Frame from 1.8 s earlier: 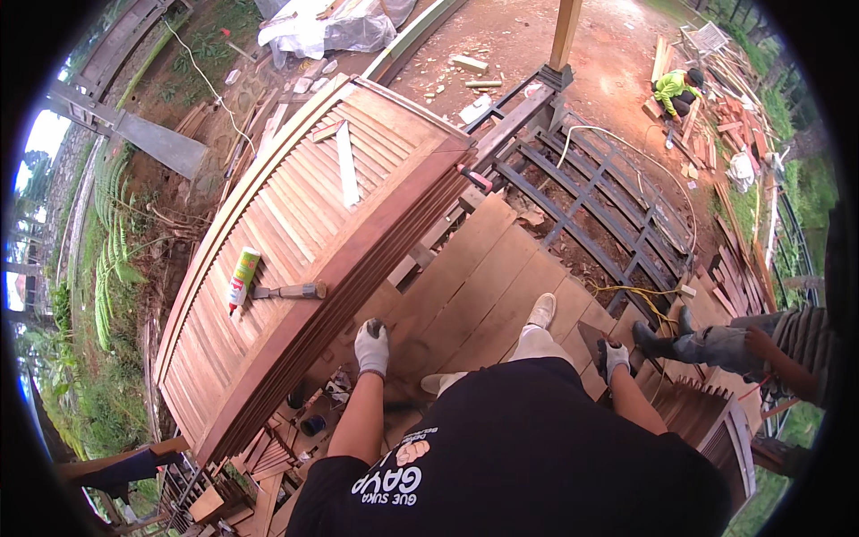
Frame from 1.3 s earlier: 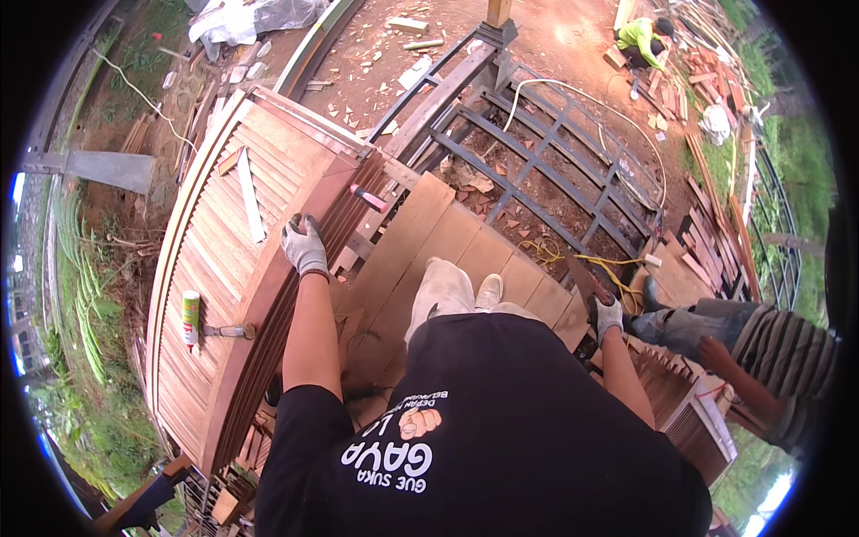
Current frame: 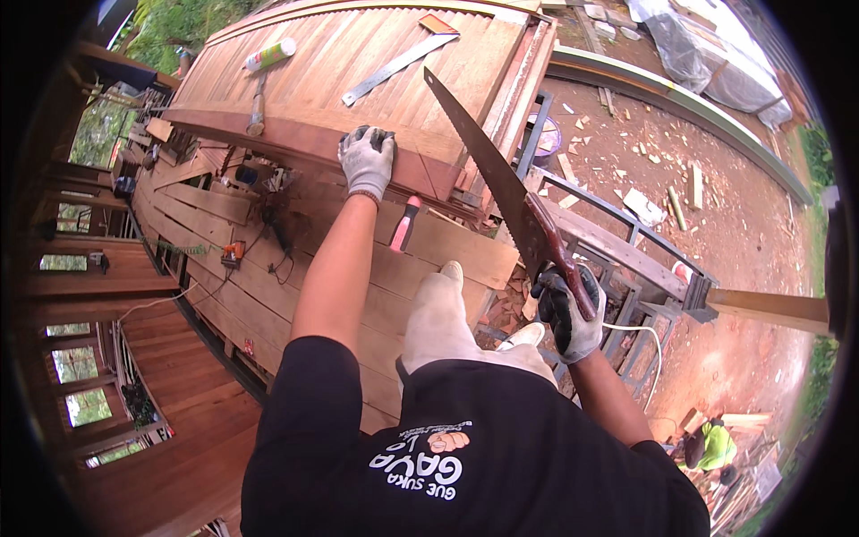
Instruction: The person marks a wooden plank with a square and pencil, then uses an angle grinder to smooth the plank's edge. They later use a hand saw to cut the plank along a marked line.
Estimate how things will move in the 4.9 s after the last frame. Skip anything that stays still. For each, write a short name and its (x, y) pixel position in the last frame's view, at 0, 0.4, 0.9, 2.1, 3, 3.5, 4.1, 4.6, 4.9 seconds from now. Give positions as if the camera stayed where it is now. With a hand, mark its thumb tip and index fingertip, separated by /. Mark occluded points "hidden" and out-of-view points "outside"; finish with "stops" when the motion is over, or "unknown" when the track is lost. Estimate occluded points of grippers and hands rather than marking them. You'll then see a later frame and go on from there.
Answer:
hand saw with dark wooden handle: (517, 208) (494, 228) (478, 248) (486, 273) (493, 265) (492, 268) (492, 276) (481, 266) (477, 243)
left hand: (392, 136)/(381, 137) (397, 131)/(387, 137) (400, 130)/(392, 134) (405, 131)/(397, 136) (404, 130)/(397, 134) (436, 166)/(421, 134) (417, 181)/(407, 133) (421, 183)/(412, 136) (424, 182)/(414, 135)
right hand: (556, 281)/(549, 275) (534, 300)/(530, 295) (514, 342)/(513, 335) (506, 372)/(512, 360) (512, 366)/(515, 358) (518, 374)/(519, 364) (525, 380)/(526, 369) (508, 365)/(510, 359) (504, 338)/(506, 331)

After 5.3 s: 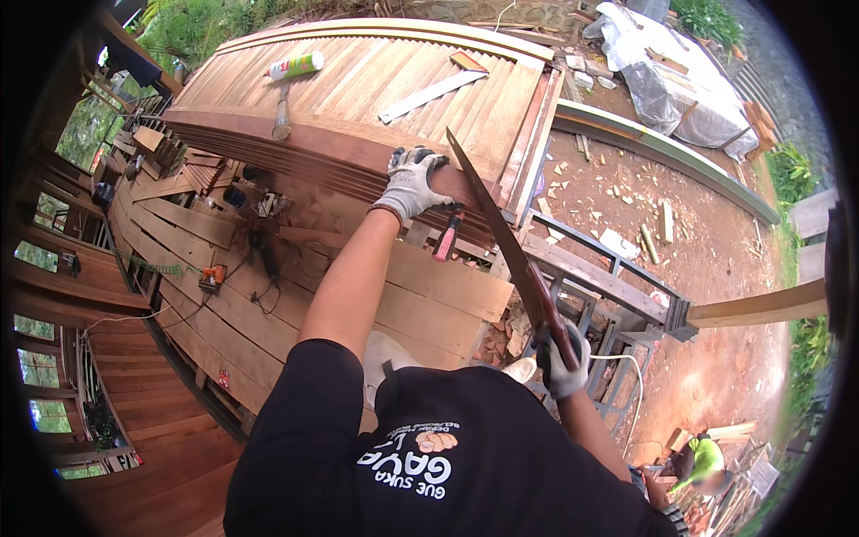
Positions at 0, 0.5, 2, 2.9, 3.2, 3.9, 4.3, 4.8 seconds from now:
hand saw with dark wooden handle: (514, 255) (505, 232) (505, 228) (503, 222) (525, 276) (508, 228) (509, 235) (518, 250)
left hand: (447, 204)/(440, 160) (458, 206)/(448, 161) (452, 199)/(442, 157) (452, 196)/(441, 155) (451, 200)/(441, 159) (441, 199)/(436, 157) (414, 174)/(425, 148) (416, 171)/(428, 149)
right hand: (541, 337)/(540, 332) (545, 315)/(542, 314) (536, 307)/(533, 304) (531, 291)/(527, 289) (552, 359)/(550, 353) (538, 307)/(538, 303) (541, 318)/(539, 316) (553, 334)/(547, 328)

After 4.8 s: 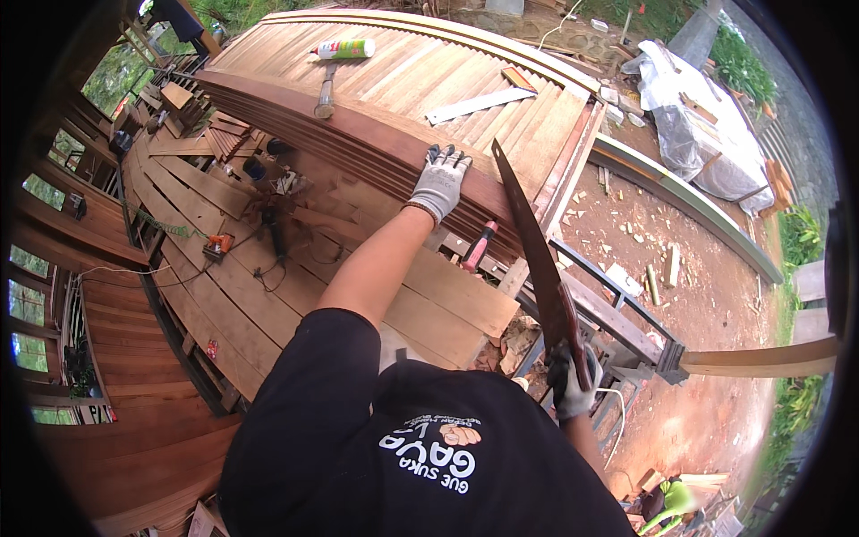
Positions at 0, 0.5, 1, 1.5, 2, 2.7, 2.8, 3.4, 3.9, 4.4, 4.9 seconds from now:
hand saw with dark wooden handle: (544, 270) (536, 249) (533, 242) (535, 236) (537, 238) (552, 305) (547, 287) (535, 234) (535, 242) (535, 242) (535, 255)
right hand: (565, 355)/(560, 349) (556, 331)/(553, 329) (550, 322)/(548, 319) (557, 310)/(552, 310) (555, 317)/(551, 314) (569, 383)/(561, 377) (565, 364)/(559, 361) (555, 316)/(549, 316) (551, 325)/(549, 319) (552, 321)/(548, 319) (554, 337)/(551, 331)

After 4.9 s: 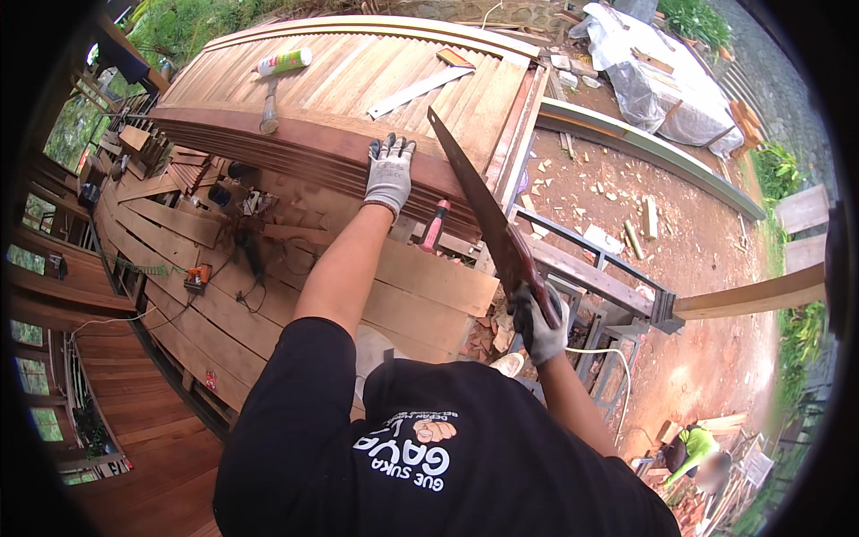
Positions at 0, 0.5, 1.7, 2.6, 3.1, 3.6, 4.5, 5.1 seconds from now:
hand saw with dark wooden handle: (494, 226) (498, 241) (506, 250) (510, 256) (511, 251) (497, 222) (501, 228) (492, 198)
left hand: (402, 164)/(410, 143) (397, 163)/(405, 140) (416, 162)/(413, 137) (412, 160)/(409, 139) (417, 164)/(416, 142) (415, 165)/(412, 141) (416, 163)/(413, 139) (422, 161)/(418, 138)
right hand: (527, 304)/(525, 299) (525, 314)/(522, 312) (534, 300)/(528, 300) (543, 327)/(537, 318) (540, 318)/(535, 315) (533, 295)/(527, 294) (531, 300)/(526, 300) (530, 272)/(525, 275)

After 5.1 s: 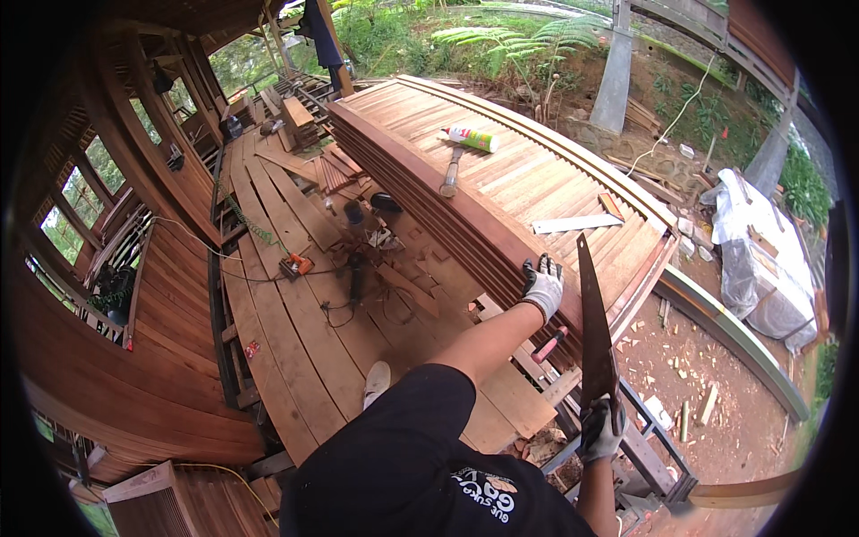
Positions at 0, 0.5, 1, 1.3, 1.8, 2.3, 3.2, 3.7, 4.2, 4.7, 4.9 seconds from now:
hand saw with dark wooden handle: (597, 338) (597, 333) (595, 337) (590, 395) (594, 379) (592, 364) (592, 389) (591, 372) (594, 349) (593, 342) (587, 371)
right hand: (600, 409)/(594, 410) (600, 400)/(596, 400) (595, 397)/(591, 397) (584, 467)/(582, 461) (590, 448)/(584, 445) (590, 436)/(585, 433) (587, 456)/(585, 450) (588, 444)/(583, 439) (592, 416)/(586, 416) (590, 410)/(585, 410) (579, 440)/(577, 436)

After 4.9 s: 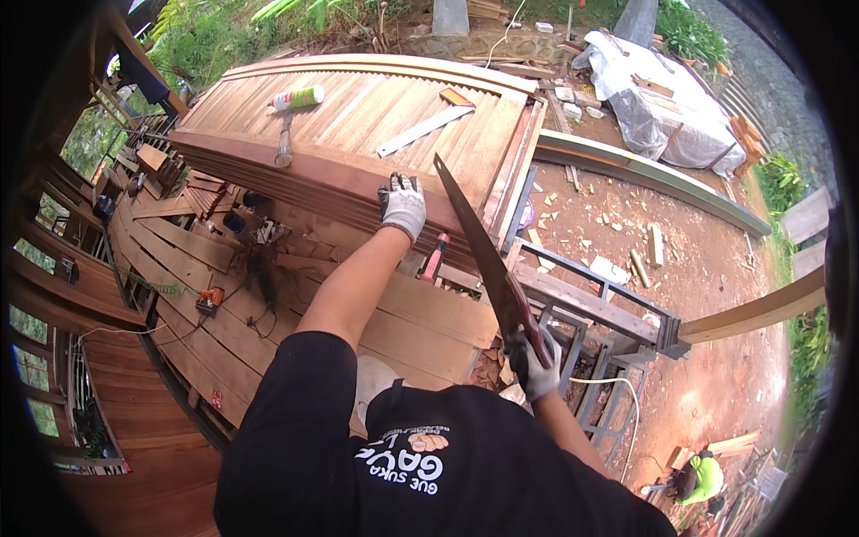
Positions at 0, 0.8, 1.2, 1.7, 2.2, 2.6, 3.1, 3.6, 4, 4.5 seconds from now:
hand saw with dark wooden handle: (494, 267) (488, 238) (491, 240) (487, 226) (485, 230) (490, 236) (486, 227) stops
right hand: (518, 340)/(516, 337) (513, 300)/(510, 298) (516, 310)/(514, 310) (510, 285)/(506, 286) (509, 290)/(506, 289) (513, 308)/(511, 309) (511, 294)/(508, 295) stops

